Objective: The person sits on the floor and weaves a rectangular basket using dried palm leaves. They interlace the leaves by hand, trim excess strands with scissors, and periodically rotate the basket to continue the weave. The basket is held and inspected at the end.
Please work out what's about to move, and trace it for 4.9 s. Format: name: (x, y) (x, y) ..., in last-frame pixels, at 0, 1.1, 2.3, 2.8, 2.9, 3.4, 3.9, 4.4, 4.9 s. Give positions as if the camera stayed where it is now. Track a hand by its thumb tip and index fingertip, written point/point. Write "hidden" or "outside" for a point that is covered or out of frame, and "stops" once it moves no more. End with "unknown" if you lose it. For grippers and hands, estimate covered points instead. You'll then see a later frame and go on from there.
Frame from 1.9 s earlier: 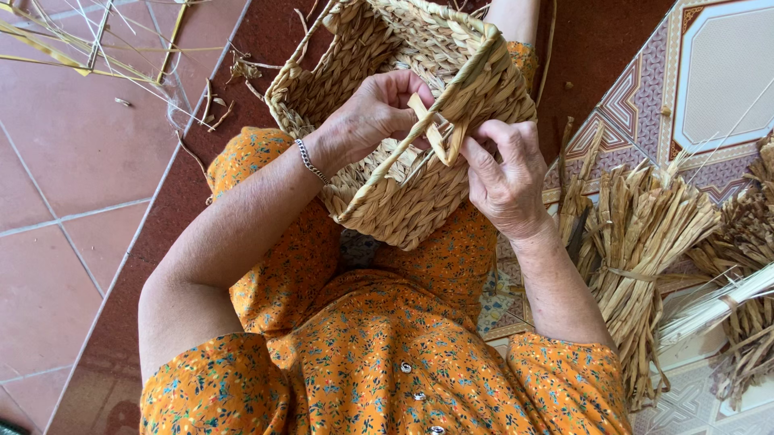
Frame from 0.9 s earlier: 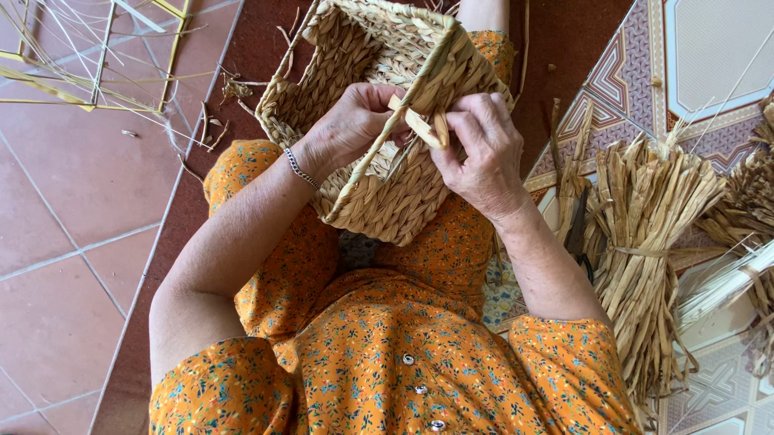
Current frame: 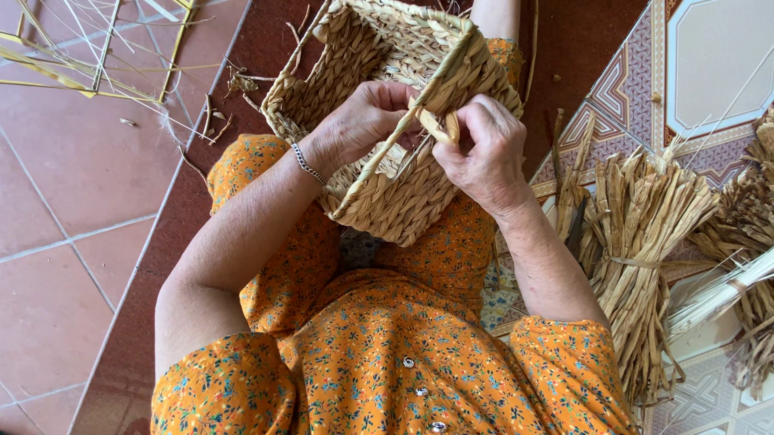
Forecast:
dried palm leaf strand: (433, 126) (428, 140) (447, 167) (454, 179) (455, 191) (463, 205) (411, 200) (425, 106) (427, 123)
left hand: (422, 114)/(427, 113) (430, 137)/(442, 111) (429, 155)/(436, 137) (439, 153)/(421, 147) (439, 153)/(419, 147) (441, 151)/(428, 146) (424, 150)/(423, 127) (421, 116)/(428, 124) (397, 102)/(413, 124)
right hand: (444, 126)/(464, 131) (424, 130)/(452, 139) (448, 158)/(450, 169) (459, 198)/(466, 211) (462, 213)/(469, 228) (478, 242)/(484, 252) (417, 230)/(423, 228) (436, 127)/(502, 55) (430, 126)/(497, 58)

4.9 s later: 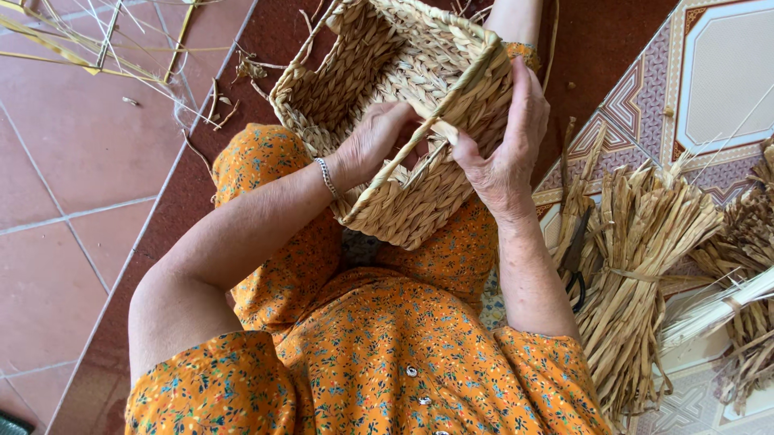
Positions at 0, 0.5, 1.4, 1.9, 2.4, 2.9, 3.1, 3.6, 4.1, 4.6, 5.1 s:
dried palm leaf strand: (440, 127) (381, 78) (388, 109) (394, 113) (398, 110) (408, 134) (411, 138) (414, 134) (415, 132) (426, 125) (484, 207)
left hand: (411, 103)/(426, 127) (355, 52)/(356, 45) (352, 114)/(347, 119) (375, 135)/(365, 117) (380, 103)/(369, 114) (422, 148)/(425, 138) (427, 156)/(428, 152) (431, 153)/(433, 148) (433, 147)/(433, 123) (425, 128)/(433, 123) (430, 147)/(436, 133)
right hand: (445, 132)/(520, 67) (453, 161)/(520, 86) (451, 153)/(525, 92) (446, 154)/(523, 94) (442, 155)/(520, 95) (445, 151)/(517, 93) (445, 152)/(516, 94) (449, 155)/(518, 96) (430, 165)/(452, 153) (459, 156)/(461, 163) (535, 247)/(535, 249)

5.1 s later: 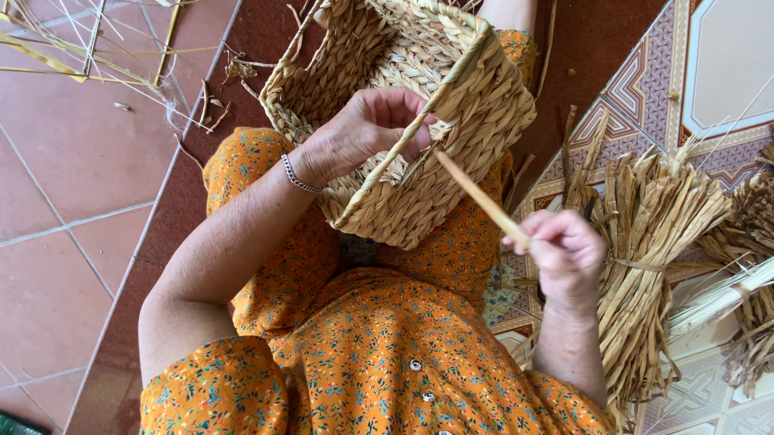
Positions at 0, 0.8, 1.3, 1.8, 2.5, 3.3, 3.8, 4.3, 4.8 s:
dried palm leaf strand: (481, 199) (444, 112) (368, 62) (389, 118) (394, 114) (419, 129) (418, 128) (416, 131) (457, 186)
left hand: (424, 139)/(429, 124) (427, 126)/(430, 138) (389, 80)/(374, 46) (368, 101)/(367, 86) (363, 104)/(371, 97) (429, 145)/(432, 123) (429, 143)/(440, 124) (428, 146)/(439, 123) (411, 139)/(421, 128)
right hand: (535, 239)/(535, 242) (469, 130)/(471, 123) (438, 140)/(495, 72) (446, 146)/(497, 76) (451, 147)/(497, 80) (433, 154)/(498, 94) (434, 156)/(447, 152) (443, 152)/(445, 159) (497, 217)/(498, 226)

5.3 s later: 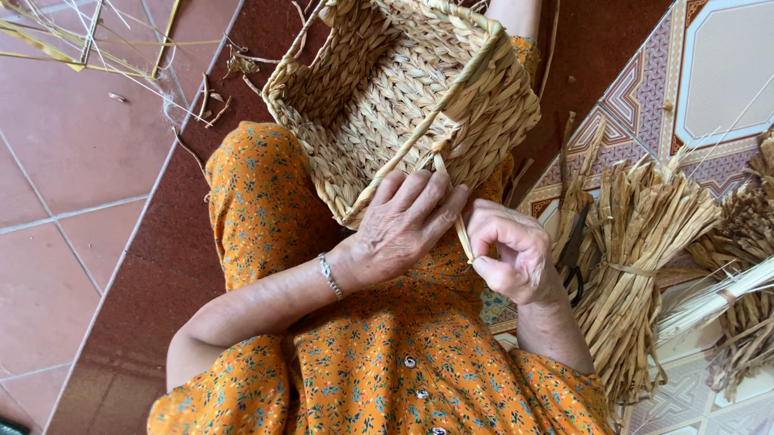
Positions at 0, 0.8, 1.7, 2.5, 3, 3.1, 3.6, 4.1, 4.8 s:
dried palm leaf strand: (457, 215) (394, 154) (400, 112) (417, 124) (417, 137) (420, 137) (423, 139) (425, 138) (447, 190)
left hand: (442, 226)/(465, 186) (402, 151)/(403, 136) (381, 99)/(385, 81) (406, 122)/(415, 126) (424, 154)/(425, 143) (432, 152)/(427, 146) (429, 152)/(431, 144) (423, 142)/(432, 134) (442, 241)/(463, 210)
right hand: (482, 260)/(488, 261) (455, 144)/(439, 133) (435, 172)/(450, 143) (446, 173)/(431, 160) (447, 173)/(430, 159) (451, 174)/(430, 160) (429, 167)/(448, 154) (442, 164)/(448, 170) (482, 231)/(481, 235)

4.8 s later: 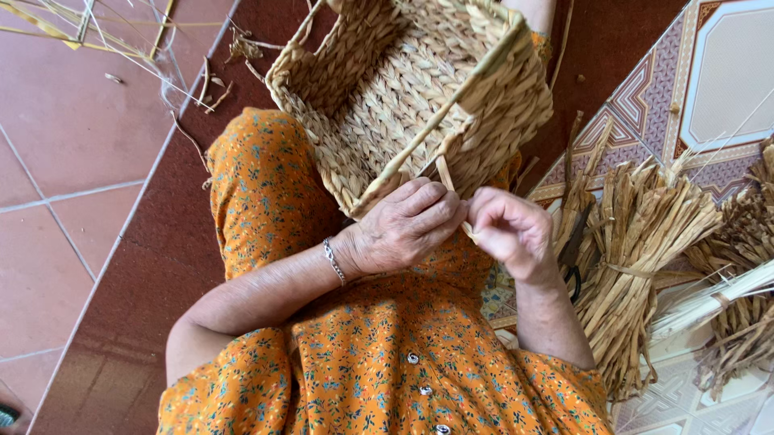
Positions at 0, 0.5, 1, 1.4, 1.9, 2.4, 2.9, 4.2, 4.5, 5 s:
dried palm leaf strand: (450, 187) (441, 205) (385, 160) (409, 136) (397, 135) (412, 134) (419, 136) (420, 147) (424, 143) (447, 196)
left hand: (444, 238)/(466, 207) (427, 245)/(451, 223) (397, 171)/(400, 163) (369, 124)/(383, 91) (390, 113)/(391, 81) (388, 126)/(392, 124) (415, 149)/(420, 142) (423, 160)/(434, 150) (417, 142)/(426, 128) (418, 223)/(439, 181)
right hand: (485, 229)/(483, 233) (452, 155)/(439, 140) (448, 163)/(441, 135) (420, 184)/(420, 141) (431, 173)/(442, 146) (411, 206)/(431, 157) (414, 204)/(432, 163) (429, 172)/(442, 161) (438, 170)/(449, 173) (465, 218)/(469, 223)

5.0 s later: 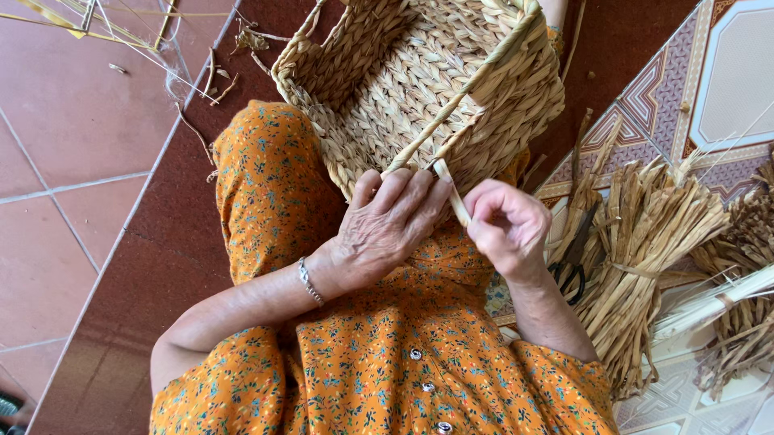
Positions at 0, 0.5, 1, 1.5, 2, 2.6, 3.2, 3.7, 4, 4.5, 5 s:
dried palm leaf strand: (453, 196) (430, 177) (427, 140) (411, 145) (415, 155) (422, 154) (427, 152) (430, 189) (431, 208) (419, 189) (432, 153)
left hand: (424, 223)/(448, 181) (416, 210)/(427, 192) (404, 133)/(417, 96) (408, 137)/(408, 88) (395, 160)/(405, 149) (414, 159)/(420, 149) (414, 161)/(430, 150) (398, 136)/(406, 123) (414, 226)/(432, 198) (412, 218)/(420, 199) (435, 151)/(429, 141)
right hand: (471, 219)/(475, 223) (449, 162)/(450, 145) (419, 183)/(430, 146) (429, 185)/(439, 150) (414, 210)/(425, 173) (412, 214)/(429, 174) (421, 182)/(443, 166) (452, 199)/(456, 205) (447, 230)/(451, 230) (438, 176)/(437, 162) (430, 184)/(425, 167)

